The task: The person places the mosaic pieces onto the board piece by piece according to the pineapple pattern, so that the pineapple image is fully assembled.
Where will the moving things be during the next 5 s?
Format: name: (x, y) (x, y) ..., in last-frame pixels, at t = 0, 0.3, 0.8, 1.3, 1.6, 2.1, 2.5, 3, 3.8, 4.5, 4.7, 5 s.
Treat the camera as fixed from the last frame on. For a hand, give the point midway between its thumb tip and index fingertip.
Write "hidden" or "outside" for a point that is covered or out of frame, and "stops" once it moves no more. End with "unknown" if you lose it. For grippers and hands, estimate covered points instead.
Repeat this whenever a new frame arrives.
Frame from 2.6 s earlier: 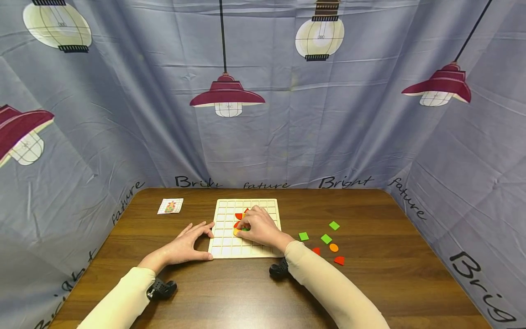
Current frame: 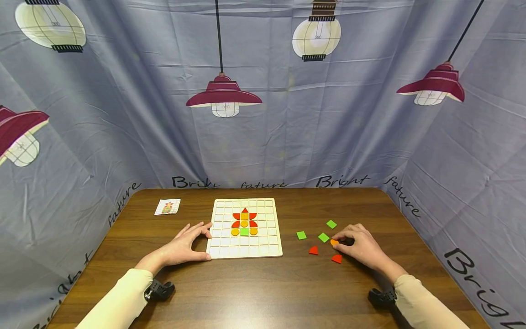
orange round piece: (334, 243) (335, 242) (335, 243) (325, 232) (302, 229) (267, 233) (253, 237) (245, 240) stops
right hand: (338, 244) (340, 243) (340, 245) (330, 235) (307, 232) (273, 236) (259, 239) (250, 242) (250, 241) (289, 221) (303, 220) (325, 221)

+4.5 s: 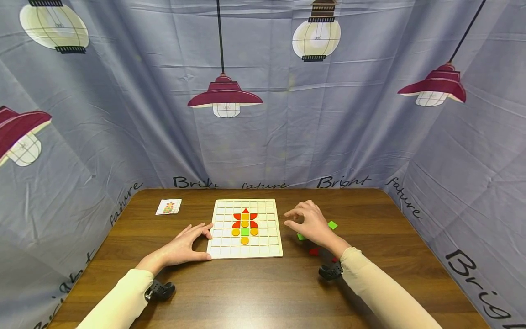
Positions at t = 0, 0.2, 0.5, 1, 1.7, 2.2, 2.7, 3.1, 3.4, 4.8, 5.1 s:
green square piece: (332, 225) (332, 225) (332, 225) (332, 225) (332, 225) (331, 226) (328, 226) (311, 221) (286, 225) (255, 240) (255, 240)
right hand: (290, 222) (303, 220) (326, 222) (338, 226) (339, 227) (339, 228) (337, 228) (319, 224) (293, 227) (262, 241) (262, 241)

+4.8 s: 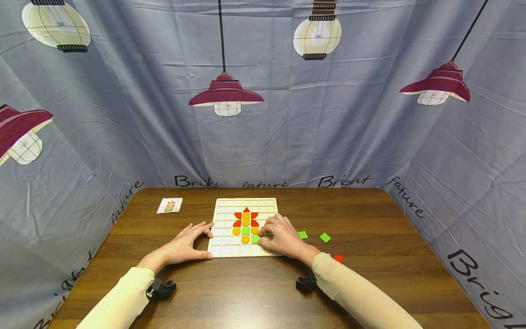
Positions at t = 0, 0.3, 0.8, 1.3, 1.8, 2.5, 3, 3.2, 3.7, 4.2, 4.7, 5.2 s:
green square piece: (325, 238) (325, 238) (325, 238) (325, 237) (325, 237) (325, 237) (325, 237) (325, 236) (323, 237) (291, 230) (244, 236) (236, 239)
right hand: (263, 240) (263, 240) (273, 234) (310, 227) (330, 237) (332, 238) (333, 239) (332, 239) (332, 240) (300, 232) (253, 237) (245, 239)

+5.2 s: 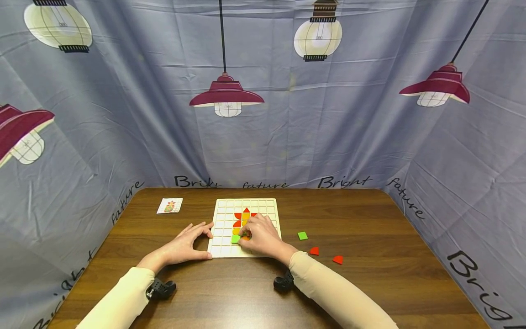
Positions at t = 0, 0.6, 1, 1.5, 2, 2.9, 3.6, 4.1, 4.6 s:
right hand: (245, 240) (245, 240) (252, 232) (288, 221) (308, 232) (341, 260) (336, 255) (338, 256) (341, 256)

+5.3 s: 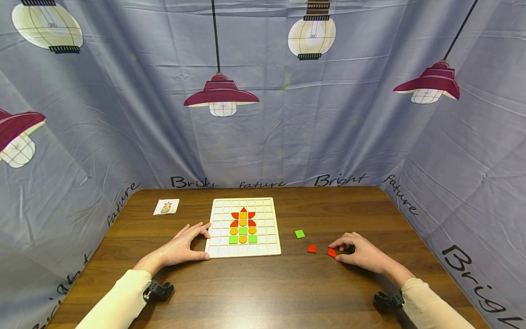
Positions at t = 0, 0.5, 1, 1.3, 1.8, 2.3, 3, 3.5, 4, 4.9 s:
red quarter-circle piece: (332, 252) (331, 252) (316, 243) (281, 242) (254, 246) stops
right hand: (338, 254) (337, 254) (322, 246) (288, 245) (261, 249) (260, 249) (270, 239) (295, 227) (307, 232) (307, 237)

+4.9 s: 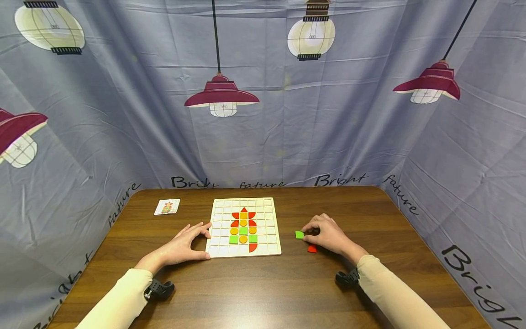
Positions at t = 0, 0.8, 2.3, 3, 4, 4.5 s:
green square piece: (300, 235) (299, 235) (243, 247) stops
right hand: (307, 237) (307, 237) (253, 249) (253, 247) (311, 236) (318, 250)

